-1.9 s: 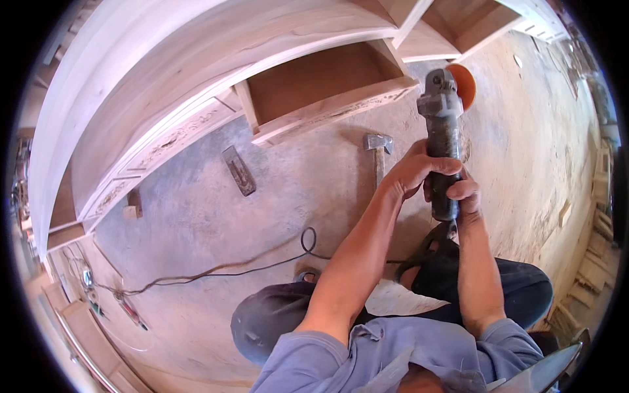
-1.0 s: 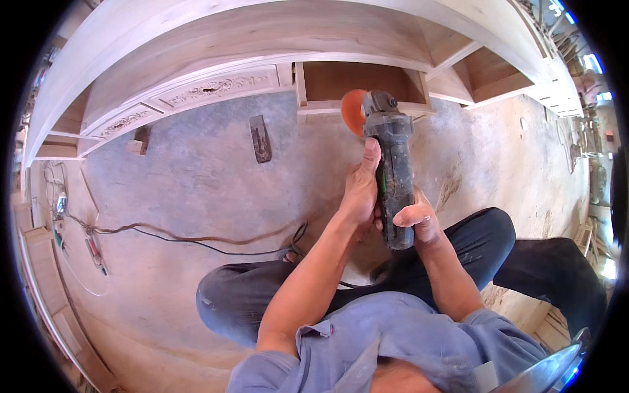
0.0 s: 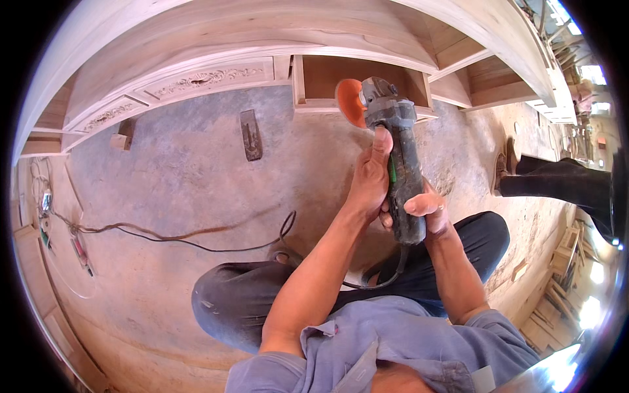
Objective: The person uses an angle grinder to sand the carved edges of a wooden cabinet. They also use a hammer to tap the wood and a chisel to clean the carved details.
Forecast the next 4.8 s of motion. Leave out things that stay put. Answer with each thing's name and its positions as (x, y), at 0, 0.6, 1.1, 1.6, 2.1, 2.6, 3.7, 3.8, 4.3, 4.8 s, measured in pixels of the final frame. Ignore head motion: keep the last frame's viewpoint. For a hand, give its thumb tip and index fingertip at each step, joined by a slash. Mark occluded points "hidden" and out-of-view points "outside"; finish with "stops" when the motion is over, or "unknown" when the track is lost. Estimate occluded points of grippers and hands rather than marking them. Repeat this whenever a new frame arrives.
angle grinder with orange disc: (399, 152) (362, 145) (354, 148) (386, 149) (374, 146) (352, 145) (413, 146) (395, 142) (381, 141) (419, 144)
left hand: (381, 133)/(407, 154) (379, 139)/(382, 144) (372, 143)/(378, 149) (402, 145)/(404, 152) (390, 141)/(393, 149) (368, 139)/(373, 146) (426, 143)/(425, 149) (408, 139)/(409, 144) (397, 137)/(399, 142) (417, 143)/(421, 147)
right hand: (413, 207)/(388, 183) (372, 198)/(358, 176) (363, 198)/(355, 167) (390, 197)/(381, 170) (380, 193)/(369, 173) (362, 193)/(353, 167) (413, 186)/(403, 173) (396, 185)/(388, 168) (388, 185)/(380, 160) (423, 185)/(410, 175)

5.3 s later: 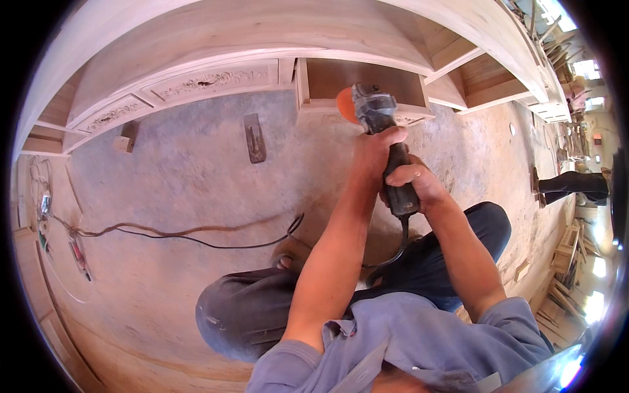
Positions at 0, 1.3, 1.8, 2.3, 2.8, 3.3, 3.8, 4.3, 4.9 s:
angle grinder with orange disc: (386, 140) (432, 148) (351, 140) (406, 146) (362, 142) (372, 143) (449, 156) (238, 135) (177, 214)
wooden drawer with carved front: (362, 95) (362, 95) (362, 95) (362, 95) (362, 95) (362, 95) (362, 95) (371, 102) (334, 75)
left hand: (395, 131)/(397, 137) (443, 143)/(441, 151) (365, 129)/(365, 132) (416, 139)/(415, 147) (374, 131)/(375, 134) (386, 135)/(388, 141) (459, 153)/(455, 158) (264, 117)/(255, 122) (195, 196)/(197, 200)
right hand: (389, 179)/(375, 167) (432, 179)/(422, 170) (364, 183)/(351, 161) (407, 183)/(396, 170) (373, 181)/(364, 161) (383, 187)/(371, 158) (445, 186)/(438, 172) (358, 112)/(351, 110) (338, 76)/(338, 70)

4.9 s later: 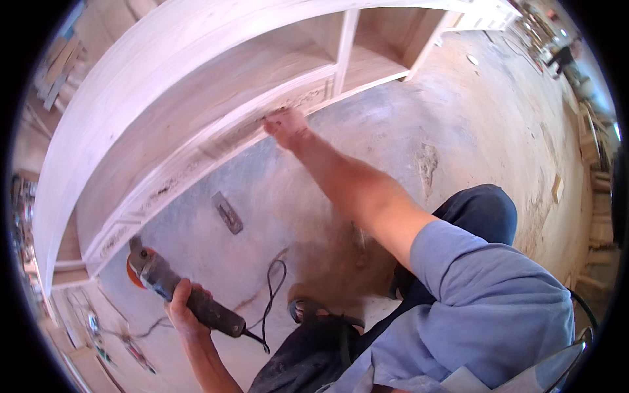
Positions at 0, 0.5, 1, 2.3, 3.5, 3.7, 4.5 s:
angle grinder with orange disc: (179, 293) (203, 279) (207, 268) (221, 252) (238, 216) stops
wooden drawer with carved front: (270, 116) (289, 105) (287, 113) (284, 129) stops
left hand: (186, 275)/(192, 277) (210, 271)/(214, 272) (215, 259)/(218, 261) (219, 245)/(233, 238) (249, 221)/(256, 222) stops
right hand: (278, 113)/(276, 107) (295, 102)/(296, 98) (299, 115)/(297, 104) (278, 213)/(273, 213) (243, 255)/(245, 238) (246, 250)/(248, 235) (244, 251)/(247, 228)

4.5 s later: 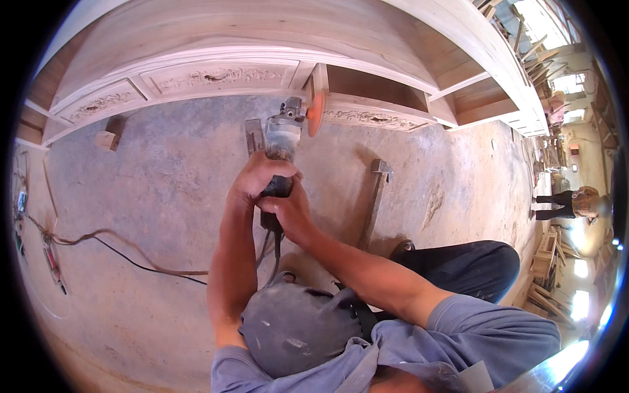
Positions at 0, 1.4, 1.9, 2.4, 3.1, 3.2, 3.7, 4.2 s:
angle grinder with orange disc: (280, 152) (292, 140) (296, 168) (315, 159) (268, 188) stops
wooden drawer with carved front: (374, 106) (374, 106) (374, 106) (374, 106) (379, 98) (374, 89) (368, 89) (373, 95)
left hand: (291, 169)/(295, 170) (304, 160)/(301, 160) (306, 168)/(309, 168) (328, 169)/(334, 169) (272, 182)/(276, 181) stops
right hand: (263, 198)/(275, 175) (273, 200)/(283, 170) (303, 208)/(301, 187) (319, 215)/(318, 184) (385, 102)/(382, 96) (382, 89)/(379, 82) (384, 84)/(370, 84) (378, 99)/(374, 97)

